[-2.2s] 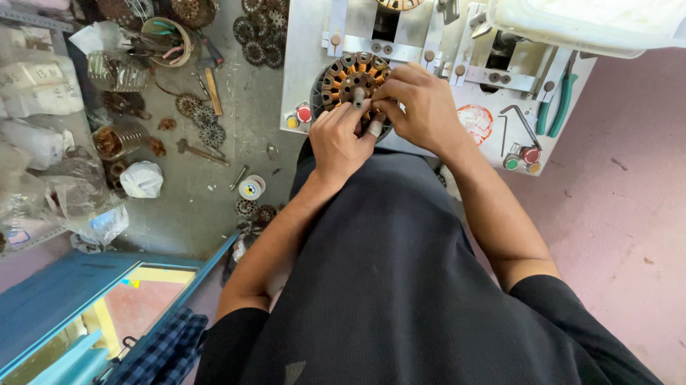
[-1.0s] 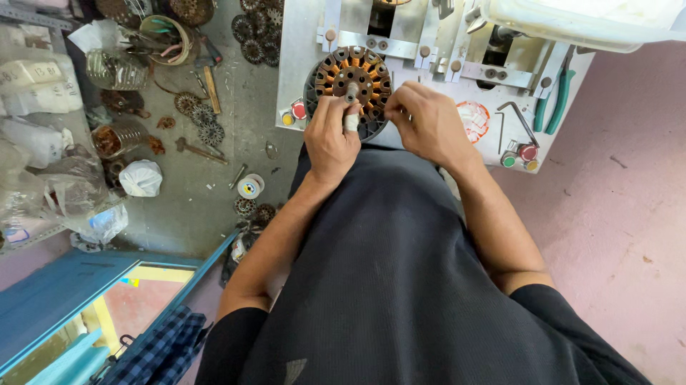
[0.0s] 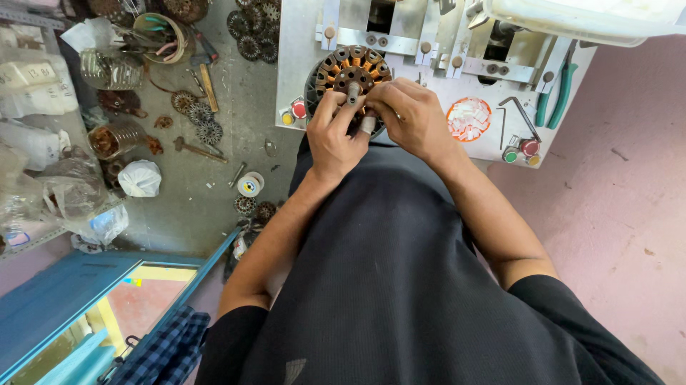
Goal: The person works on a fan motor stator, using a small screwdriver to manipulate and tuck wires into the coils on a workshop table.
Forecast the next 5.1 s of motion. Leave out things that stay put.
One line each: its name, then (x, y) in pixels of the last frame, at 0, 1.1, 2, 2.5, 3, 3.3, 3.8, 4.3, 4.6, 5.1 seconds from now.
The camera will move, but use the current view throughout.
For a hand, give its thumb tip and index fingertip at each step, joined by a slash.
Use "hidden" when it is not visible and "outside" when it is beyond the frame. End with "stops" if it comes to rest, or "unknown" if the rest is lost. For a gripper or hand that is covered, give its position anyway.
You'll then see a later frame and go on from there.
dark fan stator with copper coils and shaft: (354, 82) (367, 69) (361, 74) (362, 75) (364, 73) (364, 74) (362, 75) (369, 73) (367, 76) (366, 79)
left hand: (369, 114)/(363, 97) (369, 85)/(386, 73) (361, 125)/(362, 115) (344, 98)/(350, 91) (362, 99)/(368, 91) (368, 122)/(365, 110) (373, 116)/(374, 109) (374, 97)/(381, 85) (362, 120)/(363, 114) (361, 112)/(364, 102)
right hand: (372, 103)/(372, 96) (378, 121)/(377, 113) (370, 92)/(374, 74) (391, 105)/(397, 98) (369, 131)/(371, 118) (389, 93)/(394, 76) (370, 91)/(376, 83) (368, 132)/(374, 122) (404, 102)/(410, 88) (392, 103)/(398, 97)

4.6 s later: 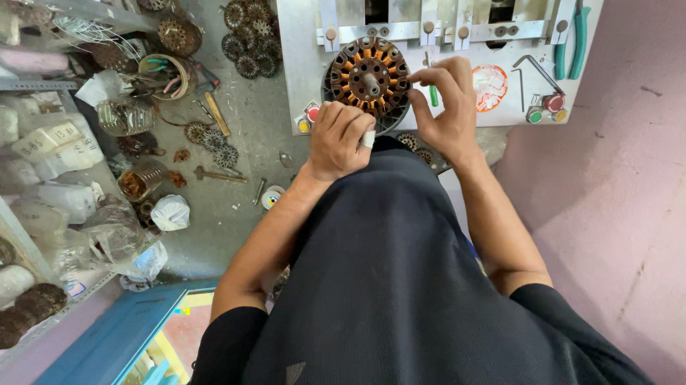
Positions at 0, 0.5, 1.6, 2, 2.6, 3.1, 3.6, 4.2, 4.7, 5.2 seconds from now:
dark fan stator with copper coils and shaft: (369, 76) (368, 78) (368, 76) (369, 75) (370, 75) (370, 77) (372, 82) (376, 83) (380, 76) (388, 102)
left hand: (372, 120)/(373, 116) (370, 113)/(372, 102) (390, 112)/(378, 104) (377, 98)/(383, 89) (383, 119)/(386, 113) (385, 114)/(388, 98) (345, 103)/(346, 87) (373, 99)/(368, 92) (396, 84)/(387, 74) (348, 101)/(353, 98)
right hand: (411, 92)/(415, 76) (399, 95)/(404, 88) (394, 88)/(398, 81) (392, 119)/(397, 113) (385, 99)/(387, 90) (387, 128)/(393, 118) (386, 110)/(387, 99) (380, 75)/(385, 69) (444, 73)/(451, 72) (406, 112)/(407, 98)

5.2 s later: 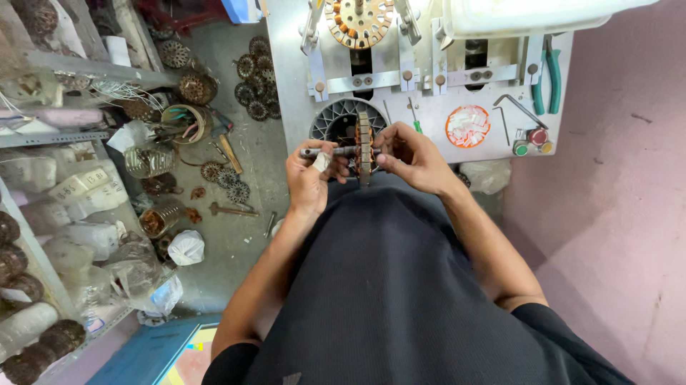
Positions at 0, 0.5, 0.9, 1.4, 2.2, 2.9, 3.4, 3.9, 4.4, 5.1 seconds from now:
dark fan stator with copper coils and shaft: (363, 150) (355, 143) (346, 128) stops
left hand: (326, 149)/(331, 147) (325, 149)/(318, 143) (297, 82)/(288, 66) (359, 47)/(351, 10) (372, 57)/(356, 21) (360, 55)/(346, 45) (317, 123)/(323, 107) (310, 125)/(308, 101) (327, 143)/(324, 132) (339, 156)/(332, 83)
right hand: (377, 159)/(379, 147) (367, 149)/(372, 143) (474, 15)/(465, 27) (409, 113)/(412, 105) (456, 120)/(467, 112) (461, 120)/(466, 115) (464, 122)/(469, 118) (451, 110)/(453, 105) (419, 119)/(420, 113) (415, 129)/(424, 124)

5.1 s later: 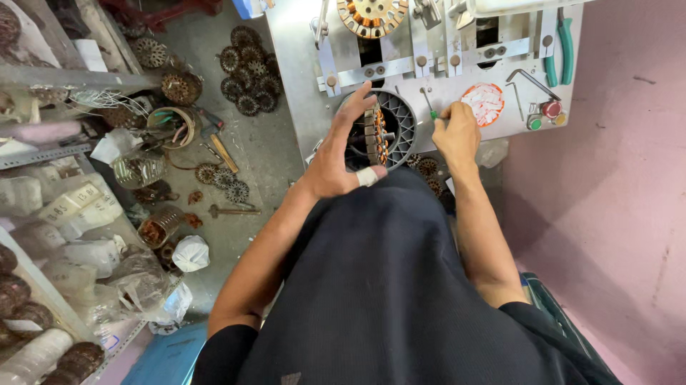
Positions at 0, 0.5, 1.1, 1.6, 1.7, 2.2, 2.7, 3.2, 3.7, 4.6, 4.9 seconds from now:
small green screwdriver: (432, 110) (448, 110) (411, 142) (386, 145) (382, 143) (384, 133) (399, 111) (385, 156) (424, 152) (487, 146) (443, 169)
small white insulation piece: hidden hidden hidden hidden hidden hidden hidden hidden hidden (452, 137) (405, 157)
left hand: (384, 173)/(371, 100) (398, 185)/(381, 100) (352, 143)/(367, 99) (347, 140)/(365, 115) (345, 142)/(363, 117) (344, 137)/(362, 111) (346, 138)/(362, 117) (352, 136)/(363, 117) (345, 140)/(363, 110) (436, 154)/(438, 131) (396, 162)/(397, 153)
right hand: (434, 120)/(444, 114) (457, 115)/(465, 106) (397, 145)/(432, 129) (380, 143)/(394, 155) (380, 142)/(390, 150) (375, 133)/(387, 127) (381, 115)/(402, 93) (373, 143)/(376, 140) (491, 104)/(488, 98) (456, 140)/(468, 136) (413, 160)/(415, 154)

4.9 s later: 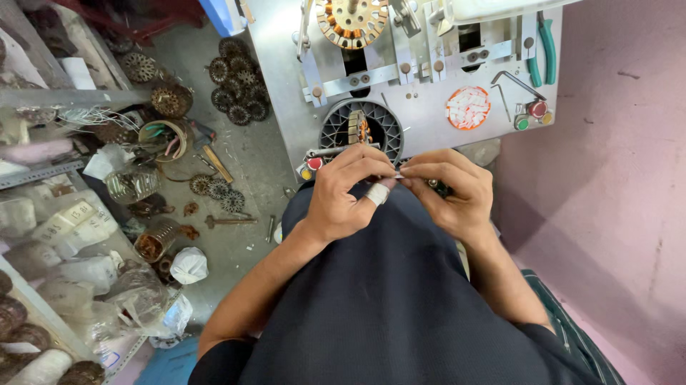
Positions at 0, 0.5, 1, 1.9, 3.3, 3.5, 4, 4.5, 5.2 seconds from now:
dark fan stator with copper coils and shaft: (358, 139) (358, 139) (360, 150) (363, 155) (362, 148) (360, 146) (359, 148) (358, 151) (356, 161)
small green screwdriver: (437, 186) (382, 172) (363, 170) (370, 148) (392, 149) (387, 145) (359, 170) (357, 142) (363, 115)
small white insulation piece: (398, 175) (355, 161) (336, 145) (336, 148) hidden hidden hidden hidden hidden
left hand: (389, 180)/(389, 172) (326, 167)/(324, 149) (323, 154)/(332, 127) (319, 149)/(328, 128) (348, 181)/(331, 103) (346, 179)/(337, 104) (334, 150)/(345, 124) (325, 151)/(344, 126) (327, 142)/(343, 125)
right hand: (407, 177)/(407, 172) (360, 165)/(363, 157) (342, 150)/(341, 142) (342, 152)/(343, 142) (414, 132)/(423, 127) (375, 148)/(417, 139) (354, 163)/(373, 184) (357, 143)/(360, 133) (356, 129)/(365, 106)

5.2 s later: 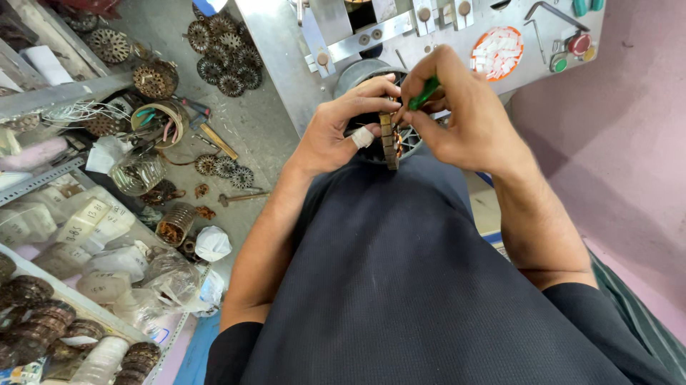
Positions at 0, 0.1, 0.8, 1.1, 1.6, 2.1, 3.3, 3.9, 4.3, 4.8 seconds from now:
dark fan stator with copper coils and shaft: (390, 133) (389, 131) (393, 116) (386, 116) (388, 109) (388, 98) (388, 98) (386, 111) (387, 114) (389, 118)
small green screwdriver: (421, 96) (424, 102) hidden hidden hidden (541, 124) (445, 176) (427, 149) (415, 148) (414, 128)
small white insulation piece: hidden hidden hidden hidden (493, 39) (489, 113) (400, 157) (388, 119) (381, 120) (382, 107)
left hand: (372, 127)/(394, 107) (373, 125)/(395, 106) (429, 170)/(419, 57) (432, 154)/(425, 56) (448, 148)/(427, 51) (488, 140)/(488, 111) (390, 160)/(390, 153) (357, 125)/(380, 83) (361, 120)/(378, 91) (363, 117)/(375, 93)
right hand: (412, 112)/(426, 86) (411, 112)/(424, 90) (539, 41)/(539, 33) (509, 50)/(519, 41) (495, 41)/(495, 35) (499, 108)/(507, 102) (405, 158)/(409, 148) (393, 125)/(396, 116) (388, 124)/(387, 117) (386, 122)/(385, 115)

